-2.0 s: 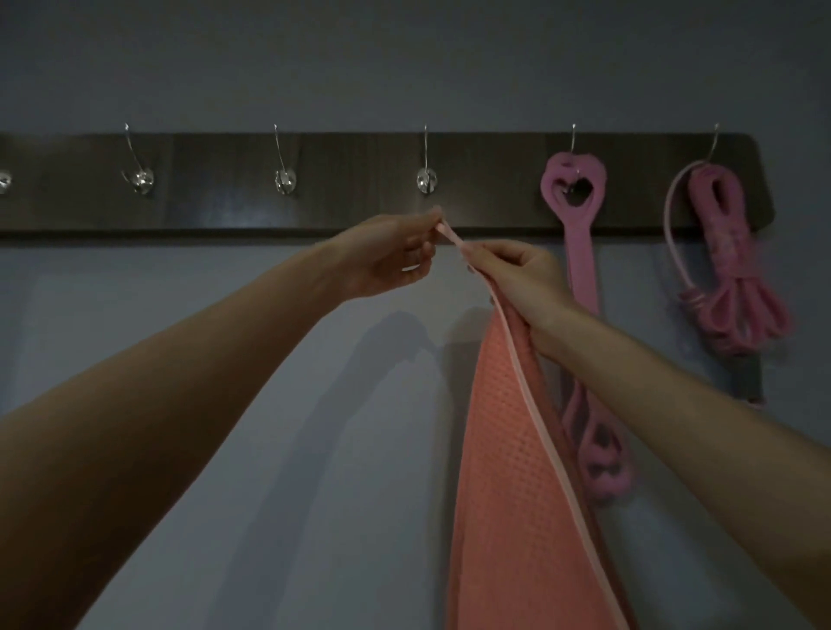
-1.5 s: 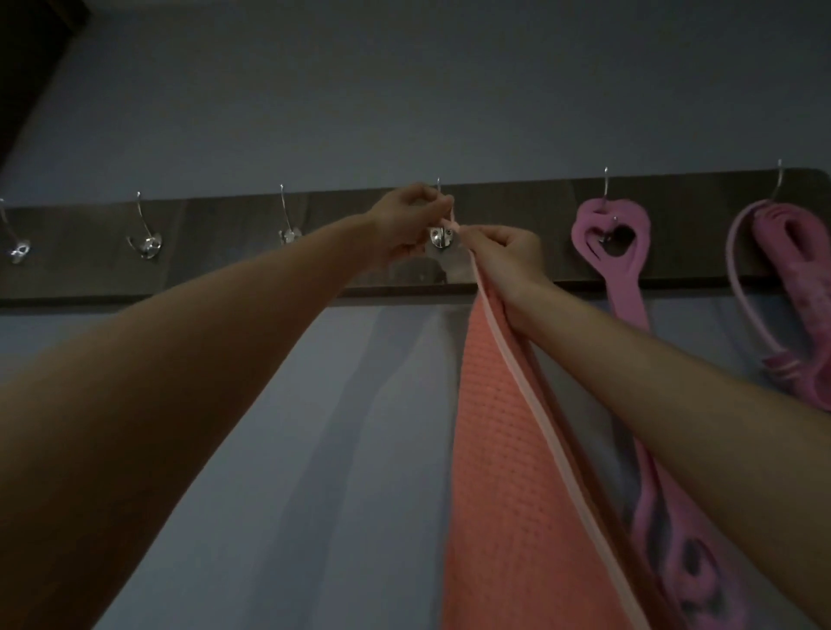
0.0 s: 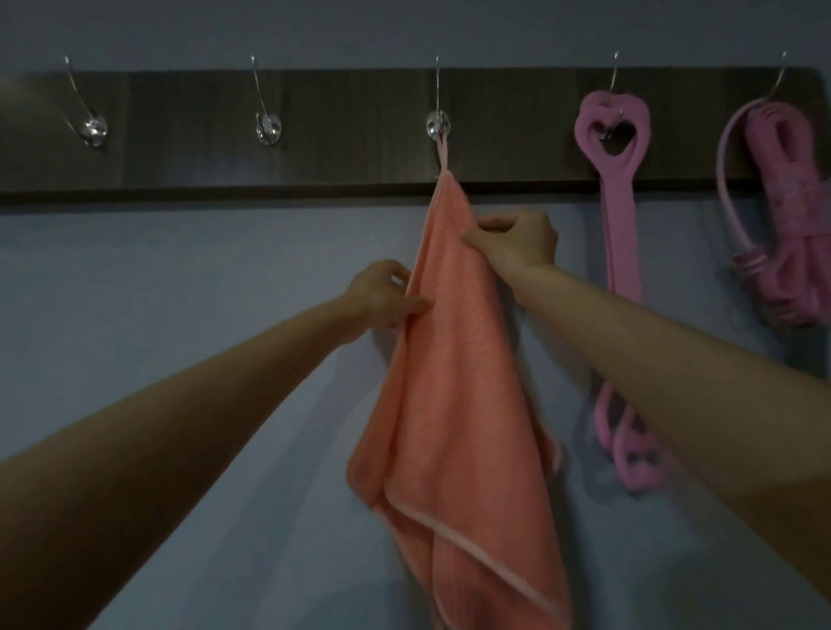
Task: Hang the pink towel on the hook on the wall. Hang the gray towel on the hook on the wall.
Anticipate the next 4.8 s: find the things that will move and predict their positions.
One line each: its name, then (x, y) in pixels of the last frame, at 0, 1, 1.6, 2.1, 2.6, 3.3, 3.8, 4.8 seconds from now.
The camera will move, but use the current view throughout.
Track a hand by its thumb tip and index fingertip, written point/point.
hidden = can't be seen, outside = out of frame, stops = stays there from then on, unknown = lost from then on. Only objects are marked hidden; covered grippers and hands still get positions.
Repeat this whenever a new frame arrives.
pink towel: (461, 416) (522, 414) stops
left hand: (434, 299)/(417, 285) outside unknown
right hand: (462, 227)/(473, 219) outside unknown

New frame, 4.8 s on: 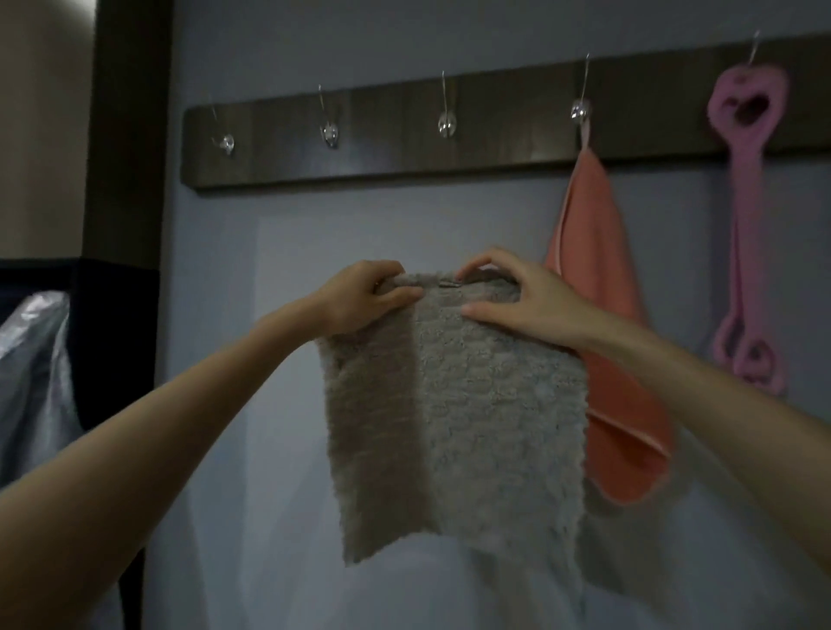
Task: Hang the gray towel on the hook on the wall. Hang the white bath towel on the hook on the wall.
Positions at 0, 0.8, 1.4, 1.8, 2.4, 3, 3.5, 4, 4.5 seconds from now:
small gray towel: (452, 416) (437, 200) (458, 193) (451, 201) (445, 205) (435, 204) (430, 193) (430, 193) hidden
left hand: (421, 288)/(394, 302) (422, 99)/(420, 88) (428, 143)/(424, 128) (446, 128)/(438, 130) (444, 174)/(434, 135) (427, 170)/(412, 129) (406, 262)/(394, 218) (384, 605)/(378, 517) outside
right hand: (459, 307)/(453, 277) (470, 101)/(462, 90) (470, 150)/(467, 150) (434, 135)/(442, 150) (445, 172)/(451, 131) (458, 169)/(463, 134) (478, 270)/(472, 230) outside/(480, 564) outside

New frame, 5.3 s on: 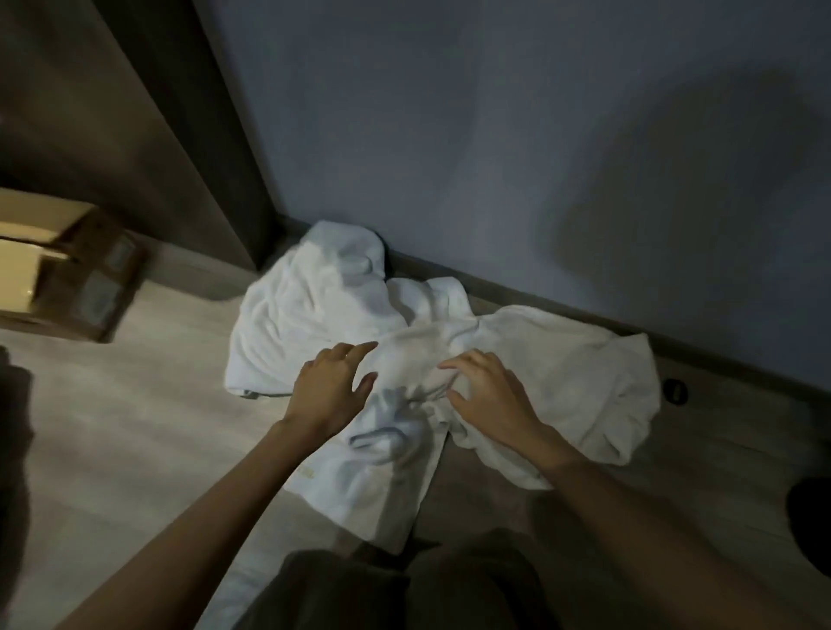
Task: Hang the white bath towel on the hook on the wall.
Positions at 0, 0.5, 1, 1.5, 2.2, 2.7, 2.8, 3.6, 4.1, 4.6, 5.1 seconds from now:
white bath towel: (435, 383) (438, 393) (422, 383) (438, 359) (498, 200) hidden hidden hidden hidden hidden hidden
left hand: (375, 371)/(373, 339) (426, 433)/(423, 394) (379, 360)/(380, 361) (424, 351)/(405, 293) unknown
right hand: (448, 389)/(439, 364) (445, 406)/(454, 415) (439, 405)/(441, 387) (462, 291)/(454, 297) unknown

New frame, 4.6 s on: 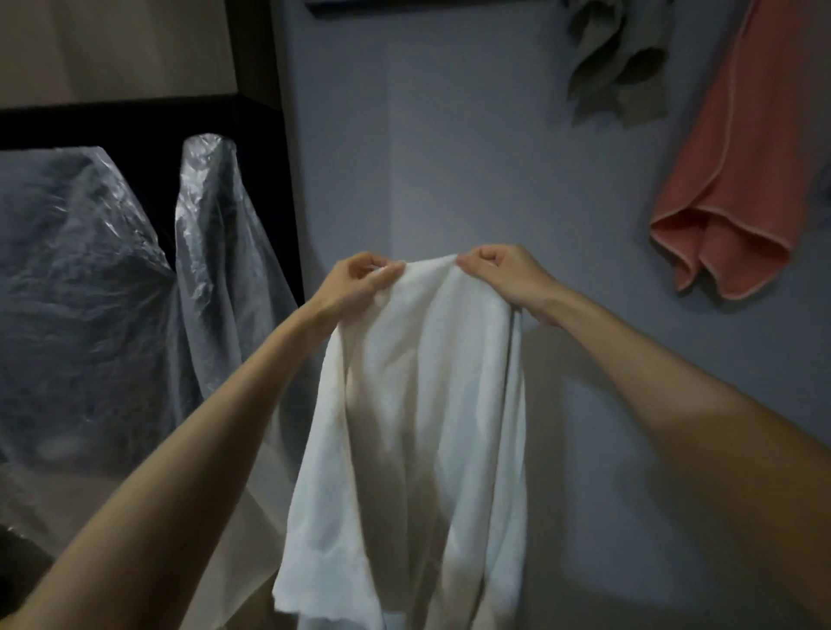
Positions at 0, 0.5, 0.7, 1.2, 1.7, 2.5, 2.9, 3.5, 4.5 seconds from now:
white bath towel: (422, 448) (430, 295) (437, 250) (457, 161) (411, 125) (344, 86) (364, 105) (364, 140) (366, 172)
left hand: (403, 263)/(399, 273) (396, 86)/(411, 95) (417, 29)/(430, 47) outside outside outside outside outside (345, 34)/(331, 2)
right hand: (458, 257)/(464, 276) (430, 106)/(442, 139) (451, 78)/(452, 111) outside outside outside outside outside (359, 16)/(364, 4)

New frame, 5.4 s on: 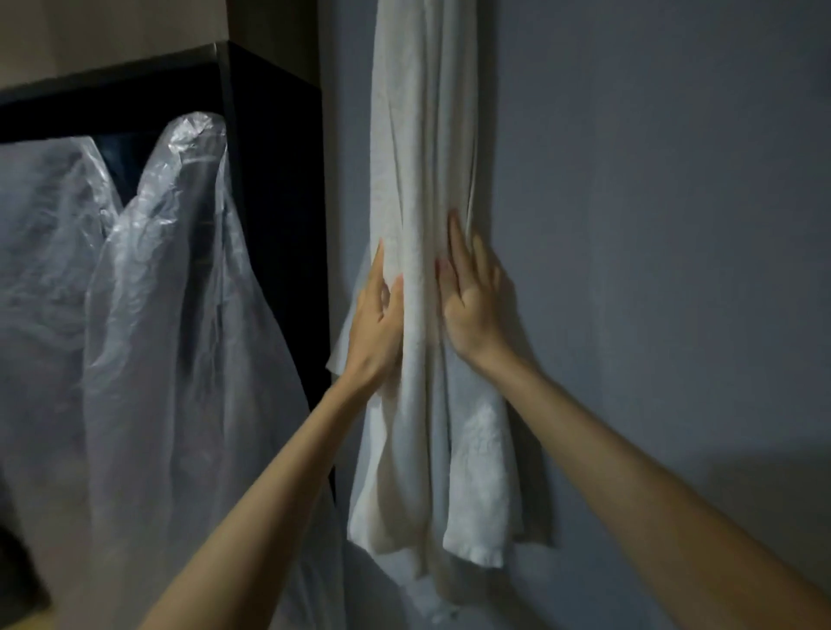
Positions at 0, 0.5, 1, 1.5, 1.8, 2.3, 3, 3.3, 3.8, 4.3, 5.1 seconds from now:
white bath towel: (426, 279) (373, 321) (373, 321) (373, 321) (373, 321) hidden hidden hidden hidden hidden hidden
left hand: (407, 271)/(384, 237) (351, 394)/(328, 310) outside outside outside outside outside outside outside outside outside
right hand: (444, 258)/(453, 216) (453, 386)/(465, 314) outside outside outside outside outside outside outside outside outside

